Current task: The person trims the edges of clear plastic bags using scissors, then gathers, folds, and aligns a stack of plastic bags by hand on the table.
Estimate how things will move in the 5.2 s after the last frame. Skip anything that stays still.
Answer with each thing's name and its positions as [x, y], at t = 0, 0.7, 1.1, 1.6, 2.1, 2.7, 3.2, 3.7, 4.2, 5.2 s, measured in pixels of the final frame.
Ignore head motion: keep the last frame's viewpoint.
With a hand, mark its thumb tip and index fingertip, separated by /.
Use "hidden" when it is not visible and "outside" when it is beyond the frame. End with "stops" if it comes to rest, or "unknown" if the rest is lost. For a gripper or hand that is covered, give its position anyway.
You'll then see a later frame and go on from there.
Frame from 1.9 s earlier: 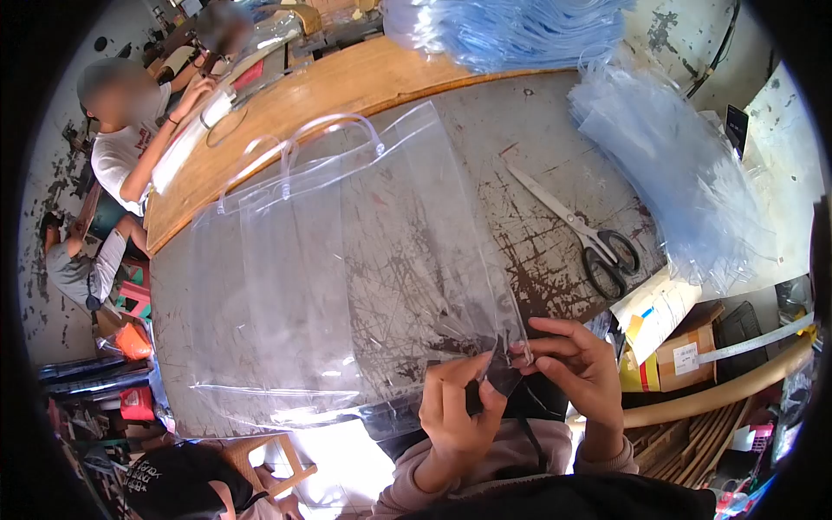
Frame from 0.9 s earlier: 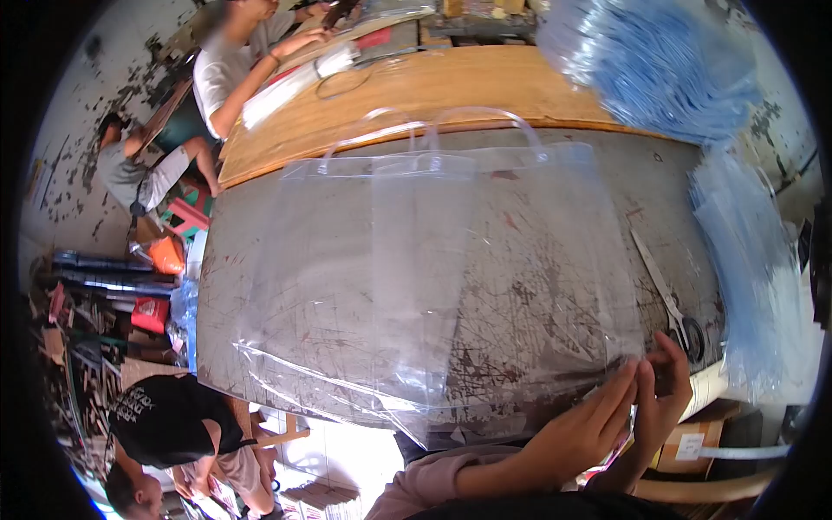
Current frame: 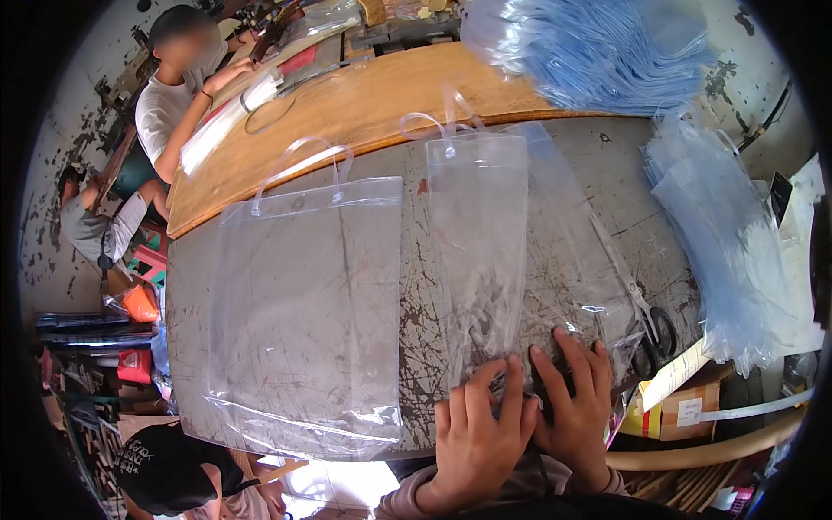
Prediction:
clear plastic bag with handles: [526, 260] [525, 264] [521, 276] [522, 279] [523, 275] [520, 271] [448, 289] [430, 289] [436, 280] [425, 280]
left hand: [525, 402]/[516, 363] [499, 413]/[510, 379] [464, 408]/[468, 384] [458, 409]/[464, 387] [462, 408]/[470, 388] [483, 412]/[458, 385] [315, 443]/[275, 433] [559, 394]/[558, 342] [513, 400]/[520, 357] [547, 427]/[551, 378]

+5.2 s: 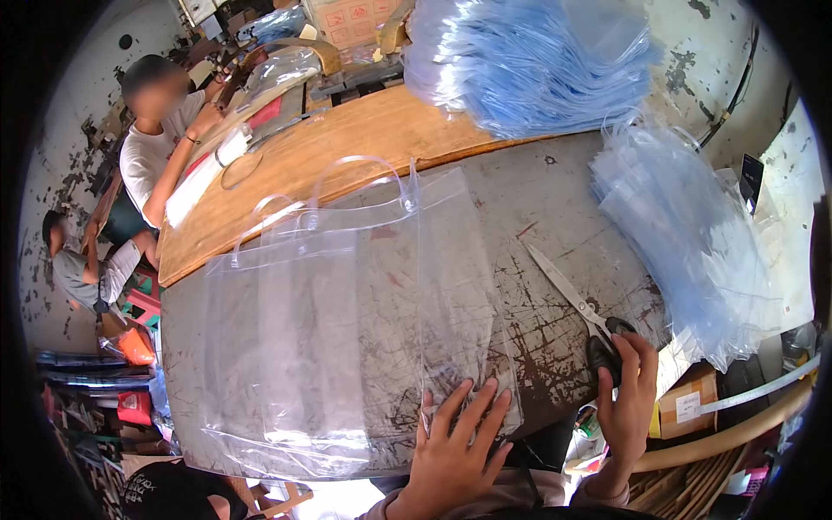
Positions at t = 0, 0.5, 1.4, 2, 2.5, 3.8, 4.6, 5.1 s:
black-handled scissors: [589, 315] [600, 359] [535, 445] [529, 447] [526, 434] [587, 408] [553, 325] [552, 325]
left hand: [508, 443]/[504, 398] [497, 427]/[495, 399] [499, 433]/[513, 417] [505, 430]/[513, 417] [517, 439]/[514, 417] [493, 433]/[510, 417] [468, 440]/[476, 418] [462, 445]/[474, 426]
right hand: [604, 369]/[621, 345] [602, 415]/[623, 357] [537, 487]/[518, 447] [522, 490]/[518, 436] [526, 490]/[523, 458] [556, 465]/[589, 423] [574, 379]/[577, 344] [506, 433]/[497, 417]

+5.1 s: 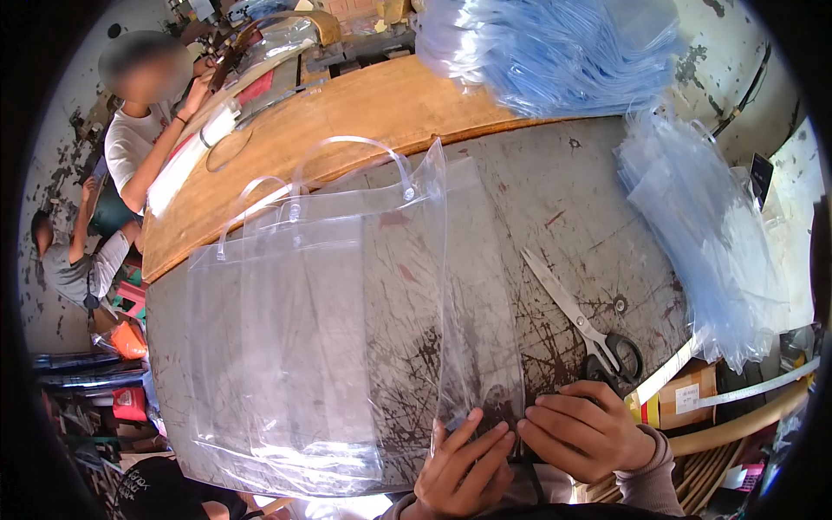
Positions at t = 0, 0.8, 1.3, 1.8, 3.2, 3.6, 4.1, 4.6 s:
clear plastic bag with handles: [377, 325] [361, 324] [380, 336] [376, 378] [384, 379] [387, 390] stops
left hand: [484, 455]/[499, 436] [487, 444]/[499, 431] [480, 472]/[492, 461] outside/[451, 516] outside/[465, 517] outside outside outside/[469, 517]
right hand: [538, 445]/[529, 430] [519, 427]/[516, 410] [567, 236]/[570, 219] [637, 134]/[643, 126] [547, 353]/[556, 346] [686, 174]/[694, 179] [675, 382]/[690, 380] [589, 438]/[603, 417]

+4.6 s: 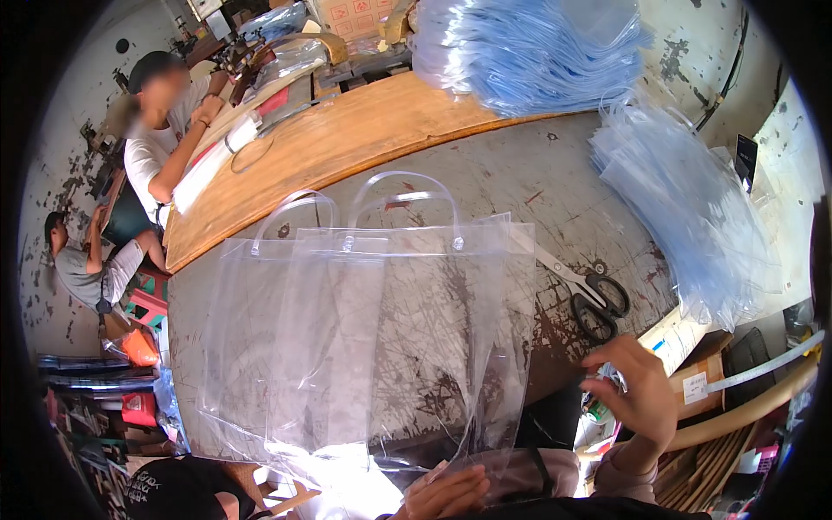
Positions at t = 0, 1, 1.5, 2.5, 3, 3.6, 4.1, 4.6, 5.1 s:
clear plastic bag with handles: [397, 354] [544, 287] [700, 211] hidden hidden hidden hidden hidden hidden
clear plastic bag with handles: [291, 348] [291, 348] [291, 353] [365, 330] [367, 323] [386, 329] [367, 323] [373, 317] [379, 309]
left hand: [474, 492]/[472, 483] [474, 485]/[476, 462] [356, 477]/[333, 436] [445, 420]/[446, 415] [469, 422]/[465, 419] [518, 423]/[514, 420] [519, 424]/[526, 415] [522, 429]/[507, 420] [528, 427]/[520, 415]
right hand: [582, 388]/[592, 364] [667, 317]/[668, 291] [797, 171]/[785, 147] [520, 406]/[519, 384] [496, 427]/[496, 416] [519, 420]/[531, 418] [534, 405]/[539, 401] [525, 418]/[532, 412] [528, 413]/[531, 405]

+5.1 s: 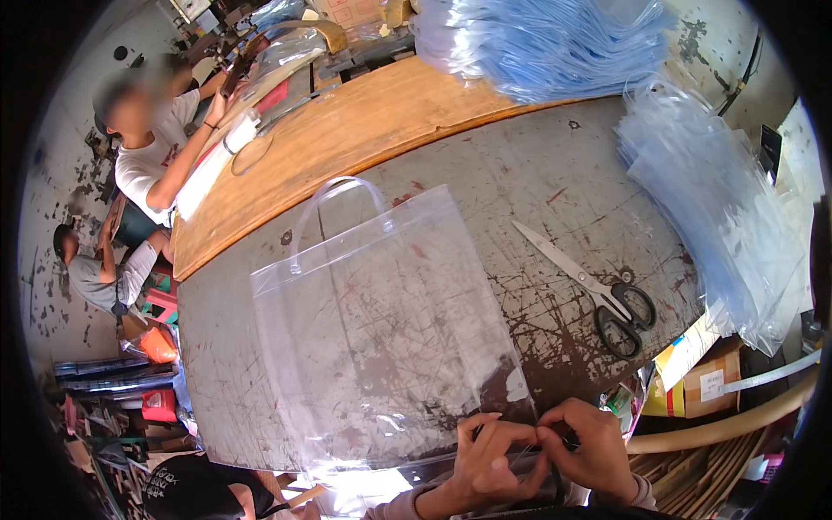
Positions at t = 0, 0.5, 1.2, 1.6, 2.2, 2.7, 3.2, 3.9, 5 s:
black-handled scissors: [598, 290] [598, 290] [595, 291] [596, 293] [596, 288] [601, 291] [635, 341] [556, 422] [553, 424]
left hand: [541, 447]/[533, 438] [543, 437]/[540, 414] [514, 415]/[518, 406] [516, 413]/[517, 406] [517, 414]/[518, 406] [520, 411]/[518, 405] [521, 422]/[524, 402] [520, 414]/[521, 406] [518, 412]/[524, 406]
right hand: [542, 433]/[545, 425] [561, 408]/[564, 402] [617, 333]/[626, 304] [613, 327]/[620, 302] [609, 333]/[620, 302] [601, 348]/[626, 308] [618, 391]/[646, 331] [528, 473]/[565, 429] [535, 473]/[545, 433]

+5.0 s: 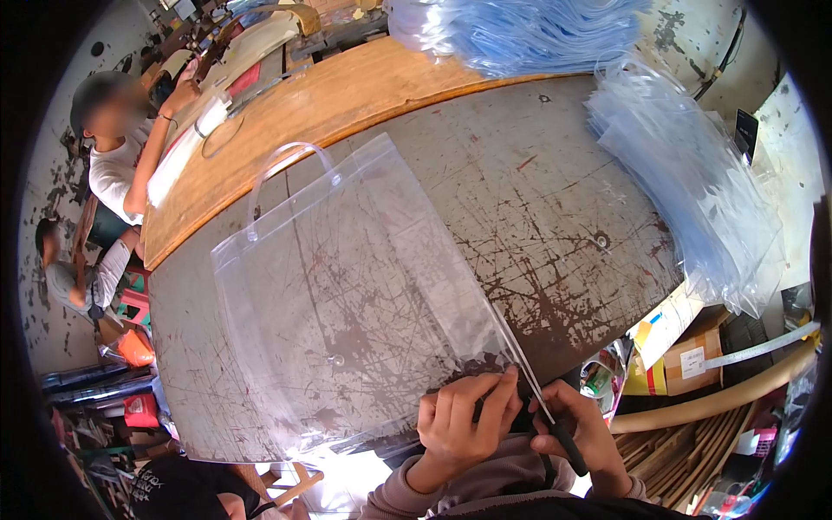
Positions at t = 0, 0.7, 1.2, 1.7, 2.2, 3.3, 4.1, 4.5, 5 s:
clear plastic bag with handles: [347, 299] [347, 296] [347, 296] [353, 294] [357, 292] [359, 298] [363, 300] [359, 294] [375, 308]
black-handled scissors: [538, 394] [535, 394] [539, 392] [539, 387] [541, 389] [631, 321] [592, 277] stops
left hand: [500, 383]/[507, 375] [502, 385]/[507, 374] [504, 385]/[509, 376] [507, 389]/[513, 376] [508, 389]/[513, 378] [504, 405]/[509, 388] [510, 402]/[519, 383] [515, 402]/[520, 385] [528, 427]/[530, 412]
right hand: [524, 447]/[530, 406] [523, 456]/[528, 408] [525, 447]/[534, 402] [529, 449]/[534, 405] [531, 449]/[536, 400] [603, 375]/[645, 318] [557, 357]/[561, 329] [529, 369]/[534, 358] [565, 242]/[574, 234]

